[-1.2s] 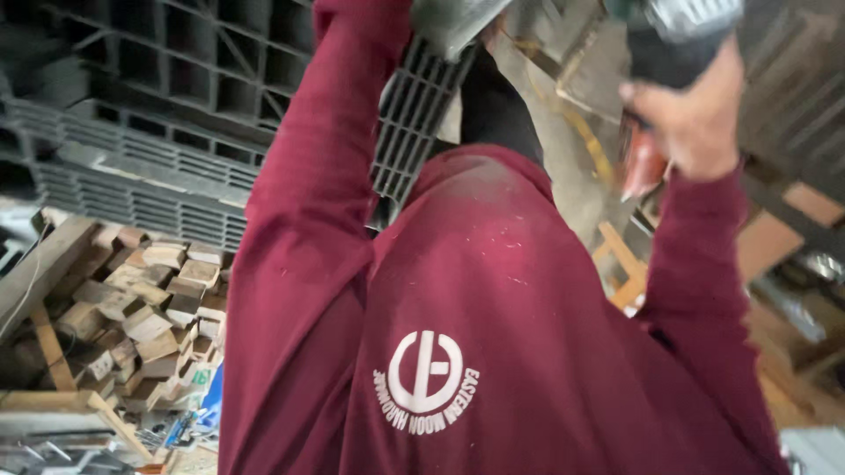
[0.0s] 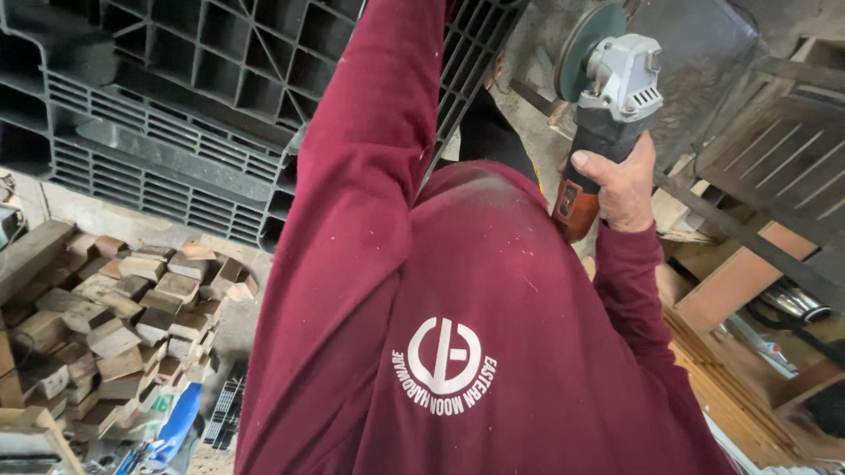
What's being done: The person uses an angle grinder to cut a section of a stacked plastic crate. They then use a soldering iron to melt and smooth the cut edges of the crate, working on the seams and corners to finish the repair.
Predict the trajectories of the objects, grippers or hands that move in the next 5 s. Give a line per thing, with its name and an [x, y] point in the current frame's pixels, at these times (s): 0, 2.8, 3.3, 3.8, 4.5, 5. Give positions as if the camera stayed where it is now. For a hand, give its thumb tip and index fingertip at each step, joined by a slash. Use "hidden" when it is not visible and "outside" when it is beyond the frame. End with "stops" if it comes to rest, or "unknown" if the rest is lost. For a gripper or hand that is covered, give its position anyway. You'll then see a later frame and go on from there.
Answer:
orange and black angle grinder: [607, 129] [521, 88] [486, 94] [581, 144] outside outside
right hand: [581, 157]/[593, 118] [494, 125]/[527, 66] [470, 132]/[496, 74] [554, 167]/[572, 125] [511, 10]/outside outside

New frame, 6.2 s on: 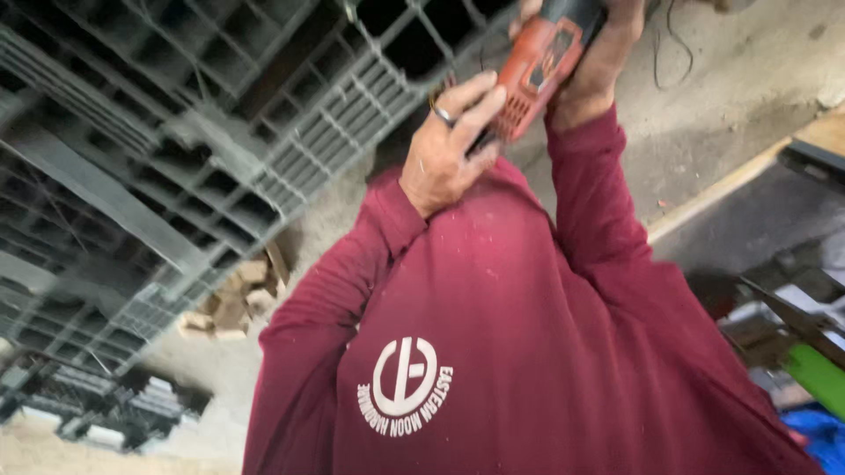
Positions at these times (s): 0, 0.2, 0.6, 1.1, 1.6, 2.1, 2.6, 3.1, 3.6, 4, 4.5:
orange and black angle grinder: [570, 20] [571, 20] [564, 78] [537, 77] [587, 83] [634, 107] [667, 52] outside outside outside outside
left hand: [492, 149]/[499, 97] [478, 149]/[481, 99] [473, 128]/[467, 67] [485, 154]/[471, 112] [577, 172]/[570, 144] [766, 120]/[747, 109] [795, 35]/[778, 15] outside outside outside outside
right hand: outside outside [550, 44]/[519, 41] [515, 50]/[514, 31] [604, 105]/[620, 76] [682, 134]/[709, 104] [726, 50]/[749, 28] outside outside outside outside

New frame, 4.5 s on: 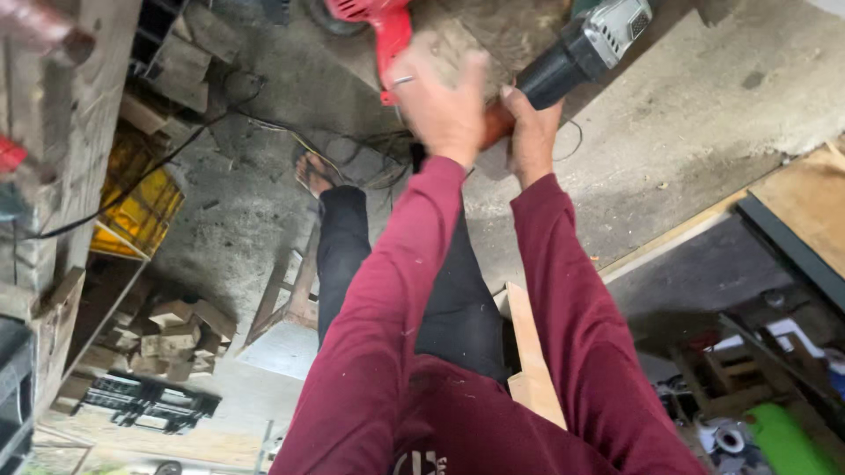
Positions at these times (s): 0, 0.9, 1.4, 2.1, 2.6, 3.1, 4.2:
orange and black angle grinder: [557, 73] outside outside outside outside hidden hidden
left hand: [480, 65]/[429, 48] [398, 161]/[370, 137] [323, 228]/[307, 213] [81, 257]/[64, 259] [48, 252]/[20, 252] [43, 277]/[20, 282] [73, 345]/[51, 353]
right hand: [511, 95]/[530, 81] [483, 64]/[490, 61] [383, 149]/[388, 121] [78, 223]/[46, 215] [40, 222]/[11, 211] [77, 228]/[24, 214] [104, 257]/[124, 219]

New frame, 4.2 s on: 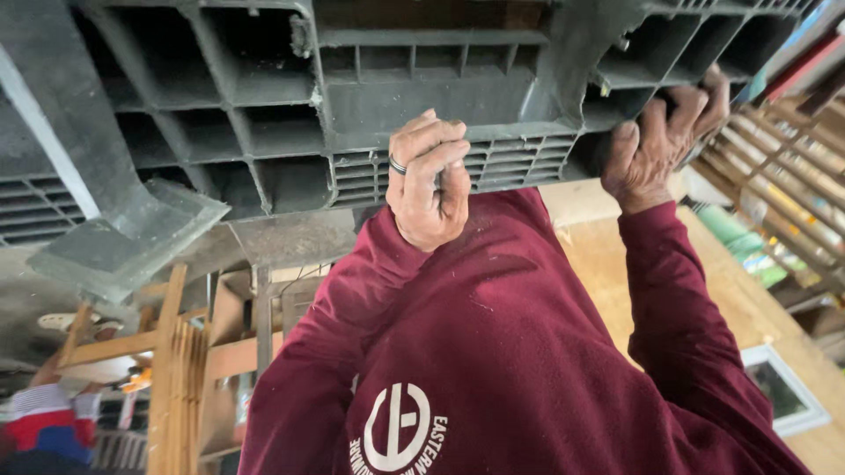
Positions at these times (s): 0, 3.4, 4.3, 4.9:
right hand: [623, 122]/[638, 103] [450, 135]/[442, 87] [372, 116]/[360, 79] outside

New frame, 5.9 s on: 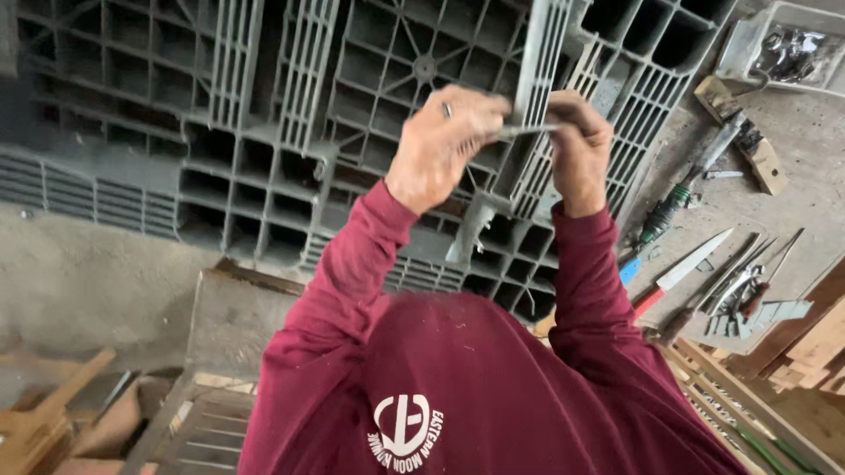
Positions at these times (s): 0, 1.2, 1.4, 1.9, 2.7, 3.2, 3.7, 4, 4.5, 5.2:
green-handled soldering iron: [677, 198] [677, 198] [677, 198] [677, 198] hidden hidden hidden [705, 246] [677, 305] [511, 212]
gray ribbed plastic pallet strip: [528, 129] [410, 84] [412, 81] [404, 86] [475, 60] [521, 42] stops
left hand: [491, 136]/[496, 122] [450, 197]/[443, 175] [417, 161]/[407, 142] [406, 150]/[403, 132] [484, 130]/[483, 85] [610, 199]/[641, 185] [619, 192]/[639, 183] [628, 184]/[647, 178] [671, 166]/[671, 152] [473, 238]/[474, 193]
right hand: [553, 114]/[547, 98] [419, 133]/[429, 83] [424, 136]/[432, 85] [421, 143]/[425, 96] [472, 86]/[491, 45] [664, 152]/[680, 145] [665, 149]/[657, 163] [656, 237]/[654, 233] [608, 287]/[596, 272] [476, 208]/[470, 192]

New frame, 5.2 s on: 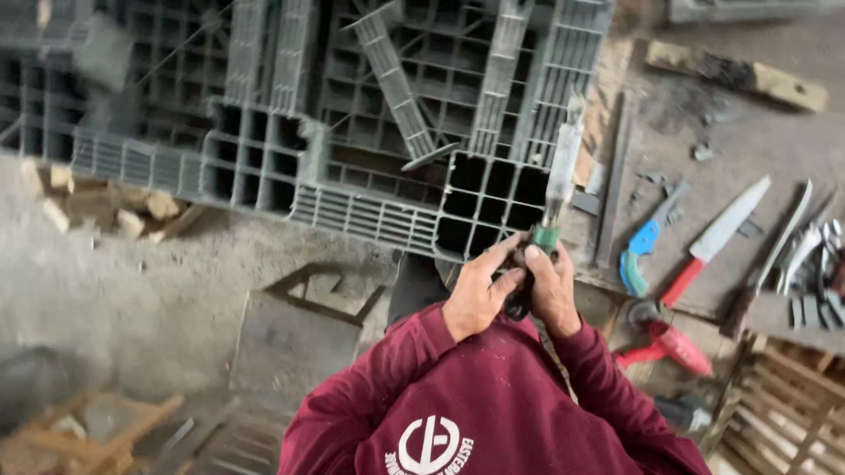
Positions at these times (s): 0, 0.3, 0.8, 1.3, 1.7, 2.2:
green-handled soldering iron: [544, 237] [490, 216] [470, 158] [624, 195] [627, 228] [631, 233]
left hand: [523, 271]/[521, 232] [496, 253]/[495, 211] [486, 209]/[490, 175] [461, 198]/[454, 186] [474, 206]/[465, 206] [498, 197]/[502, 196]
right hand: [533, 250]/[528, 238] [507, 230]/[514, 220] [501, 185]/[505, 173] [589, 213]/[596, 207] [587, 231]/[591, 229] [581, 230]/[584, 228]

